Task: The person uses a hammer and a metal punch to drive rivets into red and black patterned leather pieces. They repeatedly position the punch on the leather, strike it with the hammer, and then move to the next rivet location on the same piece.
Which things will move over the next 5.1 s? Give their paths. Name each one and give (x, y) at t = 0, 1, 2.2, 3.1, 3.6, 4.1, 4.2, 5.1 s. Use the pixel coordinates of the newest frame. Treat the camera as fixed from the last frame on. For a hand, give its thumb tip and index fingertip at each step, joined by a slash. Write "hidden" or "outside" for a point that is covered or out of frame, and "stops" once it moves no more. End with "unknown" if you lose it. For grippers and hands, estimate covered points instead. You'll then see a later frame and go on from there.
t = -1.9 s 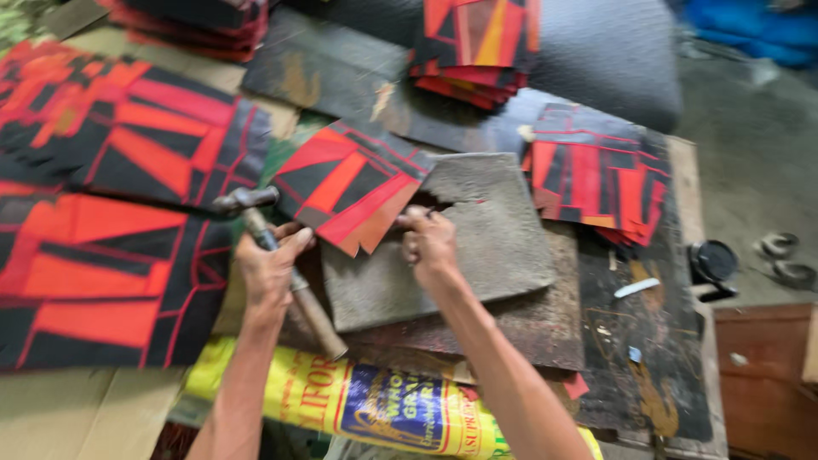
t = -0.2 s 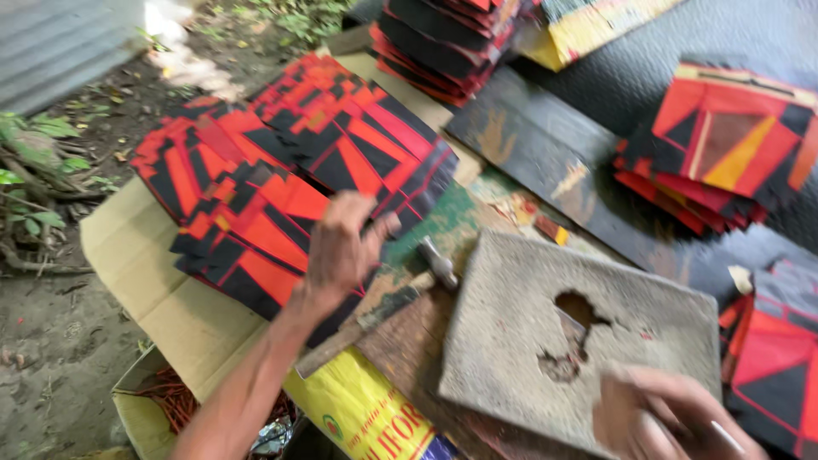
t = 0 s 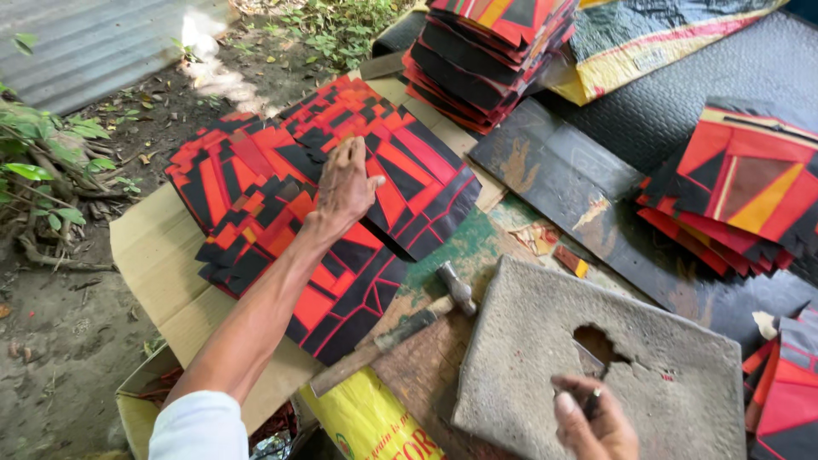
ball-peen hammer with wooden handle: (406, 328) (406, 328) (425, 310) (416, 329) (413, 329) (373, 326) (374, 329) (472, 395)
thin dark metal punch: (592, 402) (578, 408) (620, 337) (558, 383) (537, 385) (531, 386) (530, 385) (516, 380)
red and black patchwork leather piece: (400, 176) (590, 137) (513, 310) (493, 301) stops
left hand: (384, 180)/(365, 143) (420, 92)/(418, 94) (465, 314)/(436, 300) (462, 326)/(428, 320) (457, 327)/(424, 320) (402, 321)/(384, 314) (403, 323)/(382, 319) (509, 406)/(492, 370)
right hand: (565, 400)/(564, 383) (554, 391)/(538, 378) (589, 335)/(601, 314) (523, 379)/(544, 370) (526, 380)/(526, 379) (518, 381)/(520, 382) (516, 380)/(519, 381) (509, 384)/(504, 370)

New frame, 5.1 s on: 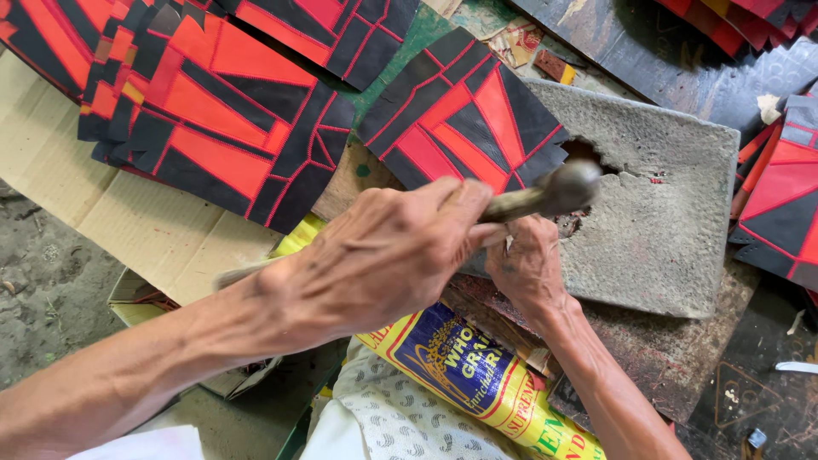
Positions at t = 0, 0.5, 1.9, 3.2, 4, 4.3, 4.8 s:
ball-peen hammer with wooden handle: (441, 222) (407, 226) (372, 225) (396, 231) (397, 226) (391, 216) (392, 219)
left hand: (490, 238)/(470, 207) (444, 234)/(416, 226) (408, 227)/(382, 226) (442, 239)/(419, 224) (470, 231)/(439, 219) (440, 224)/(410, 213) (441, 227)/(409, 215)
right hand: (491, 224)/(485, 211) (481, 218)/(494, 216) (480, 229)/(484, 227) (492, 211)/(486, 197) (479, 219)/(477, 203) (494, 206)/(500, 208) (487, 212)/(496, 210)

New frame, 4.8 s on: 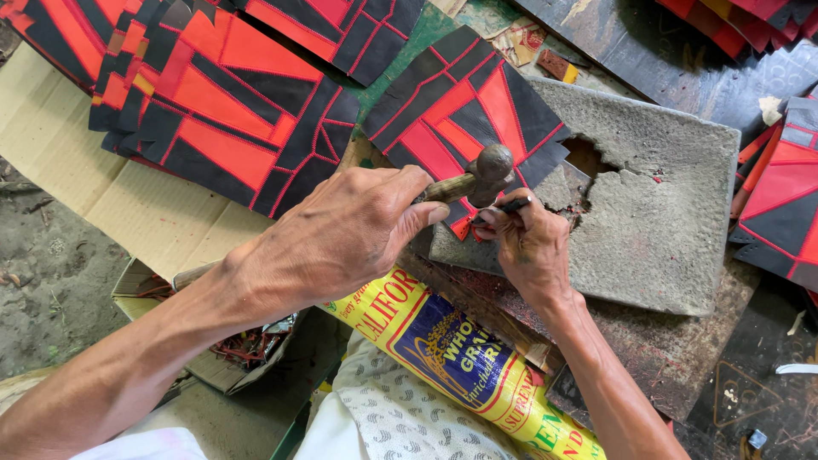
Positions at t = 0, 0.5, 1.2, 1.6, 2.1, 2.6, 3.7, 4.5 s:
ball-peen hammer with wooden handle: (392, 211) (458, 205) (407, 166) (412, 173) (377, 172) (382, 200) (389, 209) (390, 208)
red and black patchwork leather piece: (467, 124) (467, 124) (498, 129) stops
left hand: (441, 220)/(409, 208) (519, 221)/(493, 191) (437, 167)/(411, 148) (439, 174)/(414, 155) (420, 166)/(389, 161) (431, 208)/(401, 193) (426, 209)/(403, 207) (426, 209)/(401, 207)
right hand: (489, 210)/(497, 208) (481, 226)/(480, 215) (501, 197)/(497, 206) (505, 199)/(501, 202) (491, 205)/(491, 206) (486, 203)/(489, 203) (497, 212)/(494, 210) (484, 220)/(483, 216)

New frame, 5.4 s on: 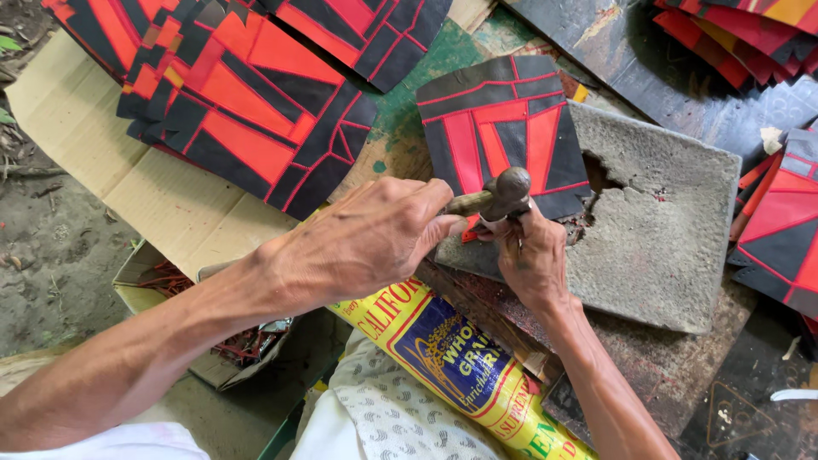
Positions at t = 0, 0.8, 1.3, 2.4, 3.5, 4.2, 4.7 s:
ball-peen hammer with wooden handle: (409, 221) (448, 221) (416, 219) (398, 191) (420, 86) (394, 76) (405, 170)
thin dark metal punch: (507, 217) (508, 217) (509, 216) (488, 244) (532, 234) (509, 225) (500, 221)
red and black patchwork leather piece: (504, 141) (504, 141) (504, 141) (507, 147) (486, 143) stops
left hand: (457, 230)/(432, 219) (499, 231)/(470, 215) (460, 226)/(433, 217) (435, 182)/(411, 172) (439, 87)/(441, 61) (431, 81)/(410, 54) (461, 187)/(426, 159)
right hand: (497, 216)/(492, 202) (491, 228)/(483, 217) (497, 213)/(494, 197) (469, 252)/(462, 237) (524, 231)/(517, 227) (494, 223)/(492, 221) (481, 220)/(488, 220)

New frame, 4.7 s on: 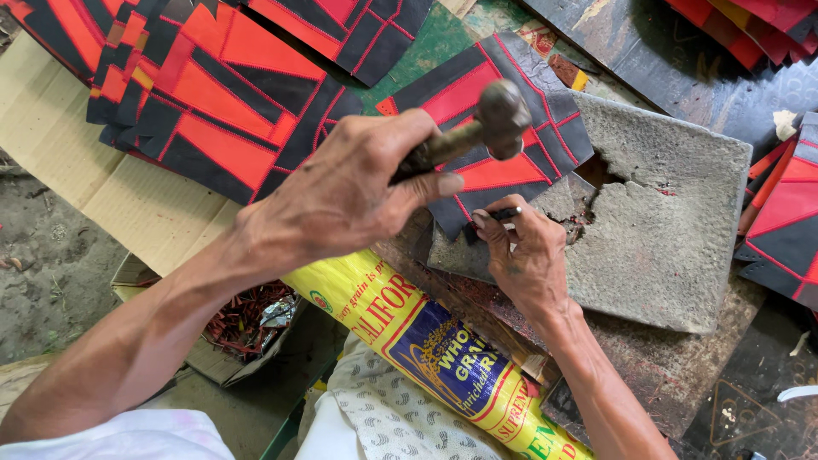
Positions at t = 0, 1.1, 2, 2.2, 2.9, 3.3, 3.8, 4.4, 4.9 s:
ball-peen hammer with wooden handle: (396, 170) (408, 164) (393, 192) (393, 197) (469, 210) (413, 220) (417, 217) (455, 215) (412, 216)
red and black patchwork leather piece: (486, 134) (520, 137) stops
left hand: (456, 186)/(418, 157) (440, 165)/(418, 147) (435, 202)/(409, 180) (441, 209)/(414, 185) (525, 236)/(518, 190) (462, 231)/(438, 219) (468, 232)/(445, 215) (513, 226)/(502, 197) (458, 227)/(433, 211)
right hand: (479, 215)/(486, 215) (501, 213)/(501, 212) (493, 221)/(492, 217) (487, 221)/(491, 217) (489, 231)/(487, 223) (504, 208)/(499, 188) (493, 211)/(490, 206) (478, 220)/(482, 207) (500, 203)/(495, 192)

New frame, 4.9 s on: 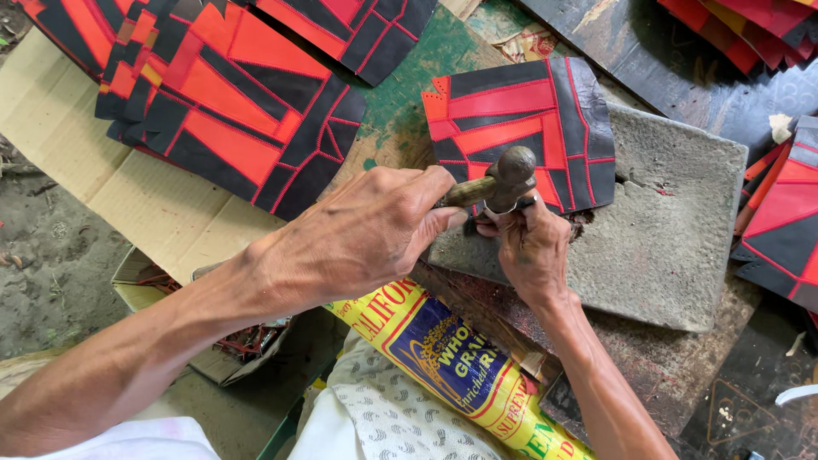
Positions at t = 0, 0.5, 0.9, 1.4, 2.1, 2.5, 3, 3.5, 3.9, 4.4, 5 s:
ball-peen hammer with wooden handle: (415, 212) (465, 185) (405, 178) (400, 161) (381, 184) (337, 179) (394, 192) (425, 211) (380, 247) stops
thin dark metal punch: (509, 210) (517, 206) (523, 204) (587, 205) (503, 197) (499, 198) (492, 202) (512, 204) (529, 205) (501, 217) (497, 219)
red and black patchwork leather piece: (520, 138) (520, 138) (520, 138) (505, 139) (485, 130) stops
left hand: (460, 223)/(436, 208) (507, 212)/(501, 176) (440, 183)/(418, 171) (438, 146)/(410, 134) (414, 158)/(389, 158) (381, 162)/(355, 165) (449, 192)/(435, 169) (472, 222)/(462, 196) (413, 248)/(400, 238) stops
right hand: (501, 203)/(496, 193) (491, 217)/(489, 206) (515, 195)/(506, 203) (576, 203)/(558, 204) (495, 197)/(491, 200) (487, 199)/(486, 202) (491, 203)/(482, 200) (487, 211)/(485, 202) (531, 197)/(525, 204) (493, 216)/(488, 219) (486, 221)/(487, 220)

